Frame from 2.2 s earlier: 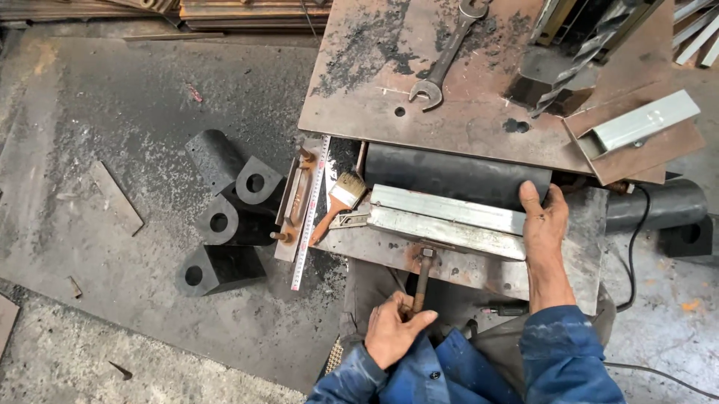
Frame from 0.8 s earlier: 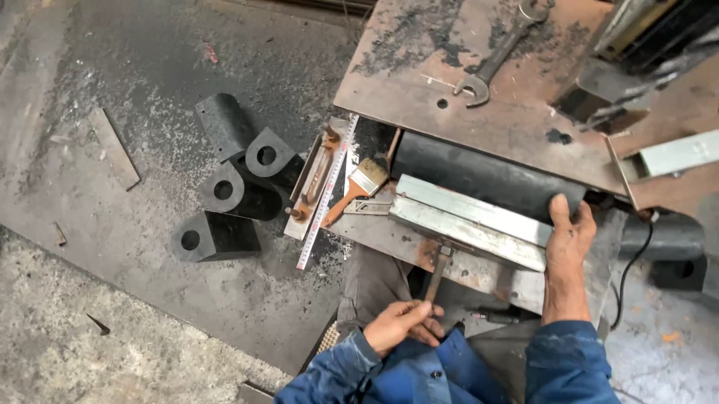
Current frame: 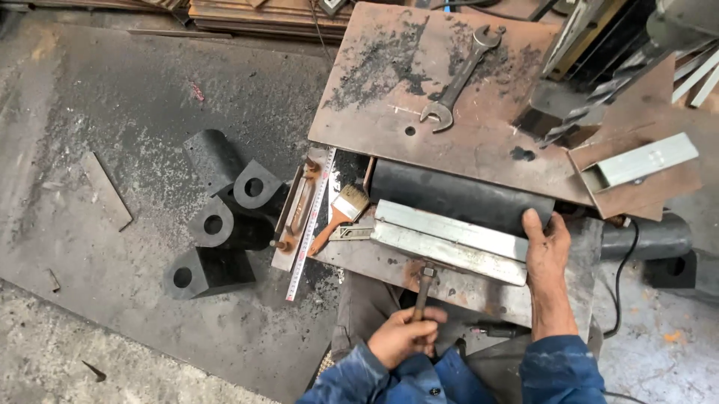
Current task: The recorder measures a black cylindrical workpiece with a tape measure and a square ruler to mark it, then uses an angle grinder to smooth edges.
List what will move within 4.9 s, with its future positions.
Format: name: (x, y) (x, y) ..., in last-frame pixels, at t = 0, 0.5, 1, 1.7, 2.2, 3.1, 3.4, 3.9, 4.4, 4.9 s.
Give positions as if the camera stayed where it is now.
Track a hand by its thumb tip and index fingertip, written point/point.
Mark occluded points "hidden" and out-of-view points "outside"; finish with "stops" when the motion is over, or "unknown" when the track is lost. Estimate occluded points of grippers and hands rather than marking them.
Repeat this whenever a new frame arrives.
black D-shaped rubber workpiece with bore: (463, 198) (464, 199) (469, 193) (469, 212) (473, 225) (515, 211) (517, 211) (481, 207) (462, 211) (473, 200)
rusty clamp bolt: (422, 297) (422, 298) (425, 292) (422, 314) (431, 323) (432, 309) stops
left hand: (427, 314)/(437, 316) (434, 314)/(438, 317) (434, 311)/(425, 334) (432, 336)/(418, 354) (419, 333)/(432, 353) (421, 334)/(431, 344) (430, 344)/(437, 347) (392, 289)/(383, 274) (393, 251)/(379, 231) (383, 202)/(365, 184)
right hand: (530, 213)/(541, 206) (529, 215)/(534, 208) (531, 213)/(535, 200) (522, 216)/(532, 192) (530, 227)/(541, 208) (574, 226)/(579, 215) (587, 235)/(592, 233) (561, 237)/(567, 226) (543, 227)/(552, 216) (551, 222)/(555, 205)

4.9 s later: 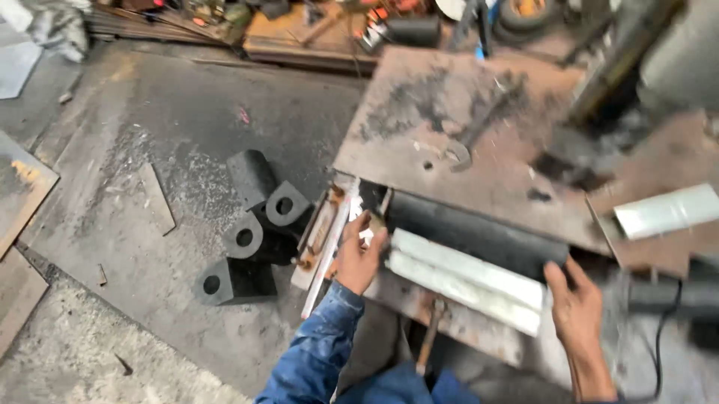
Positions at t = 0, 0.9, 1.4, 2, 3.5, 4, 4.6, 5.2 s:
black D-shaped rubber workpiece with bore: (477, 238) (482, 235) (482, 235) (493, 240) (551, 249) (496, 247) (497, 253) (461, 241)
block of galvanized square tubes: (466, 281) (476, 279) (587, 345) (537, 333) stops
left hand: (383, 236)/(369, 218) (408, 266)/(396, 246) (460, 321)/(450, 291) (393, 245)/(353, 209) (397, 261)/(373, 238) (385, 255)/(368, 234) (393, 263)/(366, 213) (390, 251)/(366, 213)
right hand: (547, 268)/(554, 251) (544, 297)/(567, 275) (675, 377)/(686, 373) (529, 272)/(560, 282) (638, 286)/(651, 283) (575, 282)/(589, 283) (584, 296)/(599, 278) (538, 288)/(557, 287)

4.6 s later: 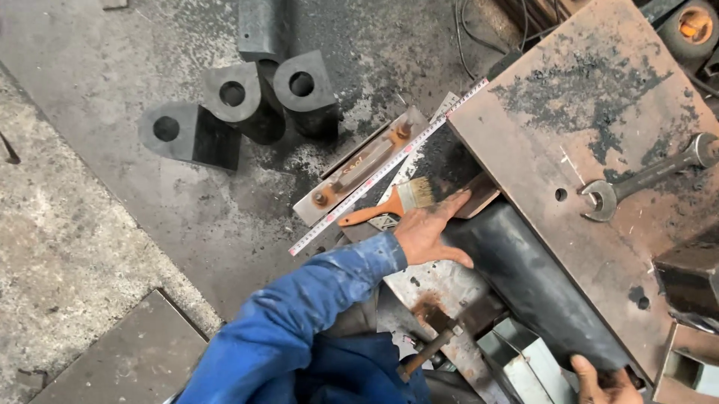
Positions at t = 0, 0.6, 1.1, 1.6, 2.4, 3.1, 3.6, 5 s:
black D-shaped rubber workpiece with bore: (537, 286) (538, 274) (547, 292) (547, 292) (547, 292) (559, 280) (541, 275) (519, 269)
block of galvanized square tubes: (528, 368) (528, 368) (528, 368) (534, 386) outside (570, 77) (603, 72) (603, 72)
left hand: (469, 265)/(463, 188) (469, 249)/(465, 189) (452, 317)/(439, 276) (440, 359)/(432, 346) outside/(542, 401) (448, 66)/(449, 84) (492, 223)/(471, 174) (461, 308)/(442, 249)
right hand: (579, 357)/(596, 347) (560, 340)/(569, 344) (580, 394)/(613, 401) outside outside (591, 335)/(606, 319) (571, 351)/(592, 337) (579, 327)/(562, 326)

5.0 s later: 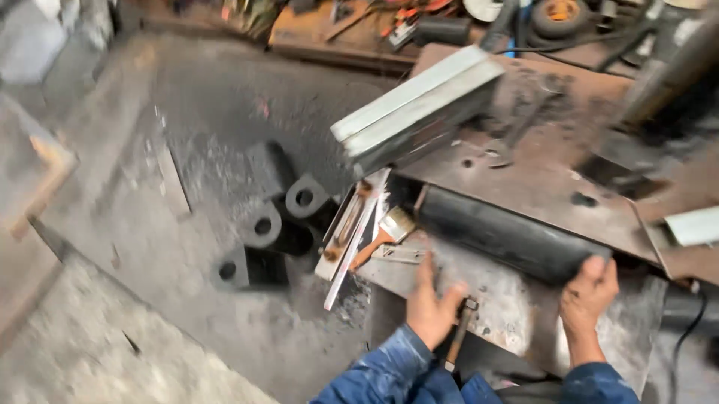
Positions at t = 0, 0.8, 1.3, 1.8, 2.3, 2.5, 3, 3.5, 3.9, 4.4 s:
black D-shaped rubber workpiece with bore: (511, 237) (513, 238) (536, 269) (600, 346) (569, 327) (655, 352) (680, 338) (668, 331) (617, 310) (593, 298)
left hand: (458, 282)/(424, 248) (465, 315)/(460, 298) (472, 313)/(442, 278) (545, 284)/(521, 253) (698, 397)/(696, 348) outside outside (451, 383)/(451, 368) (360, 332)/(359, 325) (380, 324)/(378, 319)
right hand: (592, 255)/(590, 265) (601, 267)/(588, 261) (608, 331)/(595, 340) outside outside (572, 400)/(561, 380) outside outside (705, 360)/outside (633, 295)/(652, 239)

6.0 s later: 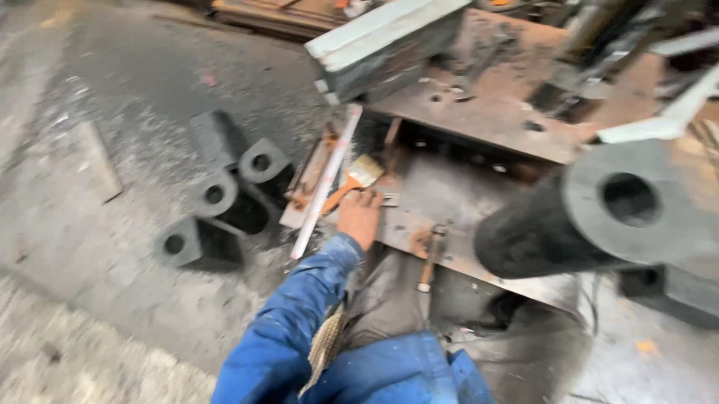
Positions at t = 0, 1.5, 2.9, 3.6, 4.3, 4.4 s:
metal square ruler: (382, 200) (614, 177) (668, 218) (666, 217) (672, 218) (673, 212)
left hand: (374, 214)/(377, 198) (669, 131)/(648, 109) (639, 177)/(645, 144) (635, 172)/(648, 137) (637, 167)/(642, 129) (639, 167)/(642, 130)

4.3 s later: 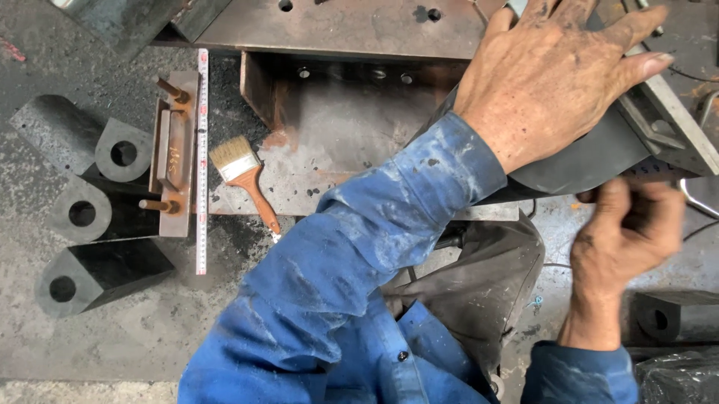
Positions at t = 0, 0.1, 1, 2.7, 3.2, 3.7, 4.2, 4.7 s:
black D-shaped rubber workpiece with bore: (562, 157) (562, 157) (562, 157) (562, 157) (562, 157) (562, 157) (562, 157) (576, 148)
metal square ruler: (668, 126) (679, 122) (681, 122) (568, 147) (610, 82) (609, 98) (368, 120) (470, 34)
left hand: (649, 72)/(658, 2) (653, 72)/(659, 5) (647, 76)/outside (524, 14)/(495, 10) (629, 22)/outside (637, 50)/outside (443, 201)/(441, 132) (406, 51)/(396, 67)
right hand: (611, 182)/(616, 192) (594, 185)/(595, 194) (575, 189)/(573, 197) (567, 174)/(576, 175) (564, 195)/(574, 193) (563, 217)/(570, 217) (486, 302)/(529, 274) (499, 172)/(563, 109)

